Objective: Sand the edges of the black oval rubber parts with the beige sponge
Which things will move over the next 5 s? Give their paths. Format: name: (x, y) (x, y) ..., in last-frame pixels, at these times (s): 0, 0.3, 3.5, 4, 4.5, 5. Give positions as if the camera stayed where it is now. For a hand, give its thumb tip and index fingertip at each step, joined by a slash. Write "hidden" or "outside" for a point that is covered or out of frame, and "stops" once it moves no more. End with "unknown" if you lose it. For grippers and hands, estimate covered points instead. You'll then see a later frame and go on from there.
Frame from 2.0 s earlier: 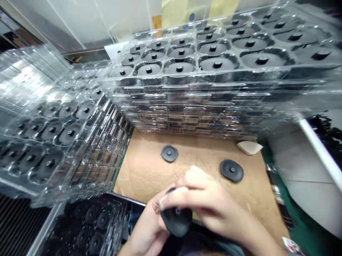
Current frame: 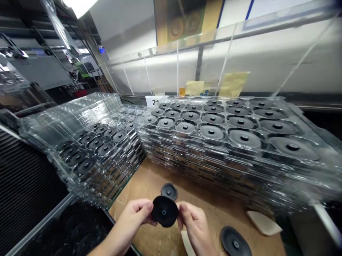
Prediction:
black oval rubber part: (165, 211) (172, 193) hidden hidden hidden hidden
left hand: (156, 203)/(162, 216) (169, 182)/(170, 196) (155, 220)/(161, 218) (173, 219)/(196, 239) (180, 233)/(203, 237) (187, 248)/outside
right hand: (179, 202)/(174, 222) (180, 189)/(177, 200) unknown

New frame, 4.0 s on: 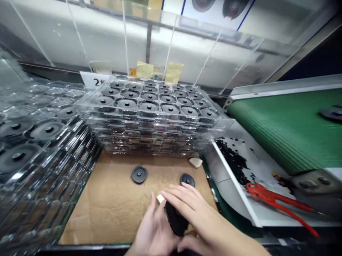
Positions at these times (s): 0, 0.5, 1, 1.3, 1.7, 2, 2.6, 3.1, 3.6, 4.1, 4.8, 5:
beige wedge sponge: (161, 198) (161, 198) (161, 198) (161, 198) (164, 198) (151, 203) (124, 221) (124, 223) (118, 204) (124, 217) (135, 220) (136, 238)
black oval rubber part: (176, 216) (175, 220) (181, 224) (166, 250) (125, 225) (116, 215) (117, 212) (118, 213) (116, 215) (117, 214) (132, 231) (137, 224)
left hand: (154, 191)/(174, 192) (161, 197)/(179, 188) (170, 203)/(186, 197) (157, 239)/(174, 225) (115, 232)/(119, 210) (108, 221)/(111, 206) (115, 218)/(112, 207) (118, 217)/(113, 206) (115, 218)/(112, 206) (114, 219)/(112, 205) (136, 224)/(134, 207) (141, 231)/(139, 209)
right hand: (181, 247)/(166, 194) (173, 244)/(187, 198) (181, 240)/(181, 206) outside/(162, 223) (165, 205)/(163, 195) (153, 201)/(150, 197) (128, 211)/(124, 216) (129, 211)/(123, 214) (123, 209)/(115, 210) (126, 214)/(119, 217) (136, 222)/(125, 223) (143, 230)/(132, 224)

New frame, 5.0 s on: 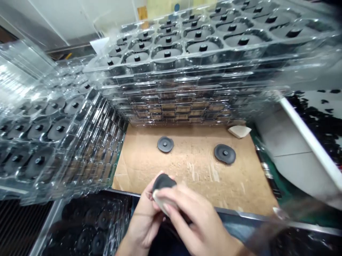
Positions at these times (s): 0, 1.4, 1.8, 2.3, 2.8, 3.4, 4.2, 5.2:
beige wedge sponge: (161, 202) (205, 182) (183, 201) (180, 199) (188, 182) (200, 196) (194, 197) (203, 188)
black oval rubber part: (164, 187) (164, 180) (168, 195) (168, 195) (173, 193) (166, 182) (166, 182) (169, 183)
left hand: (168, 194)/(166, 174) (152, 180)/(164, 170) (163, 202)/(168, 175) (166, 209)/(165, 172) (168, 214)/(165, 172) (159, 186)/(159, 165) (153, 184)/(165, 168) (158, 184)/(168, 173)
right hand: (170, 195)/(157, 188) (206, 184)/(200, 177) (185, 194)/(172, 190) (195, 203)/(179, 191) (198, 203)/(184, 193) (200, 194)/(192, 186) (194, 194)/(189, 186) (196, 190)/(190, 179)

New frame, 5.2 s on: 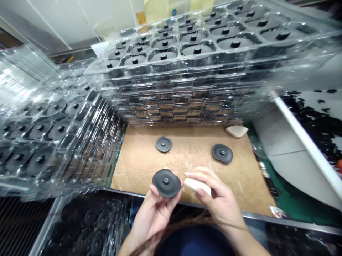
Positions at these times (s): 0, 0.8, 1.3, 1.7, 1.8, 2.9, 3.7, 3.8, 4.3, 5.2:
beige wedge sponge: (197, 187) (195, 201) (197, 219) (195, 193) (193, 192) (199, 221) (193, 203) (192, 204) (169, 195) (171, 222)
black oval rubber part: (166, 183) (171, 202) (171, 209) (176, 210) (174, 210) (170, 199) (163, 178) (163, 178) (167, 194) (171, 201)
left hand: (155, 184)/(165, 173) (165, 209)/(171, 183) (164, 208)/(174, 186) (165, 211)/(174, 183) (165, 212)/(175, 182) (163, 202)/(170, 176) (154, 178)/(158, 164) (155, 179)/(158, 164) (173, 196)/(173, 178) (173, 212)/(170, 182)
right hand: (191, 189)/(186, 179) (190, 211)/(180, 199) (192, 213)/(182, 200) (191, 210)/(180, 201) (191, 209)/(180, 200) (192, 221)/(182, 206) (192, 193)/(186, 194) (192, 194)/(189, 193) (168, 192)/(155, 189) (181, 217)/(164, 212)

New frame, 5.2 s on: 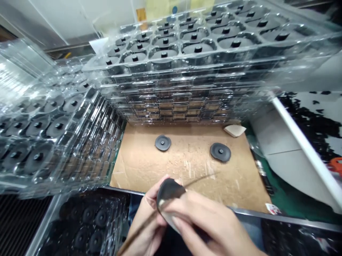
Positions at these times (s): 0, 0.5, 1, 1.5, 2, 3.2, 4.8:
beige wedge sponge: (170, 217) (180, 198) (185, 188) (188, 182) (167, 207) hidden hidden
black oval rubber part: (170, 197) (180, 213) (175, 216) (159, 179) (165, 189) hidden hidden
left hand: (173, 208)/(170, 178) (180, 215)/(179, 195) (163, 201)/(170, 178) (151, 183)/(156, 166) (172, 193)/(171, 176) unknown
right hand: (180, 212)/(164, 207) (172, 198)/(160, 203) (172, 189)/(160, 196) (186, 188)/(183, 177) (169, 199)/(151, 195) (179, 192)/(162, 197) (173, 190)/(155, 185)

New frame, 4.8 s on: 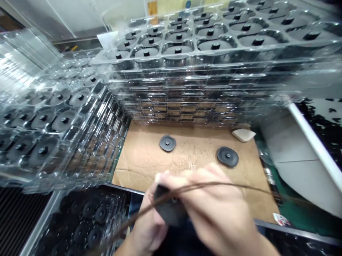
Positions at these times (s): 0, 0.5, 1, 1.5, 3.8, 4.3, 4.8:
black oval rubber part: hidden (152, 192) (159, 197) outside hidden hidden hidden
right hand: (188, 199)/(166, 192) (167, 177)/(160, 174) (179, 196)/(172, 189) outside/(164, 251) unknown

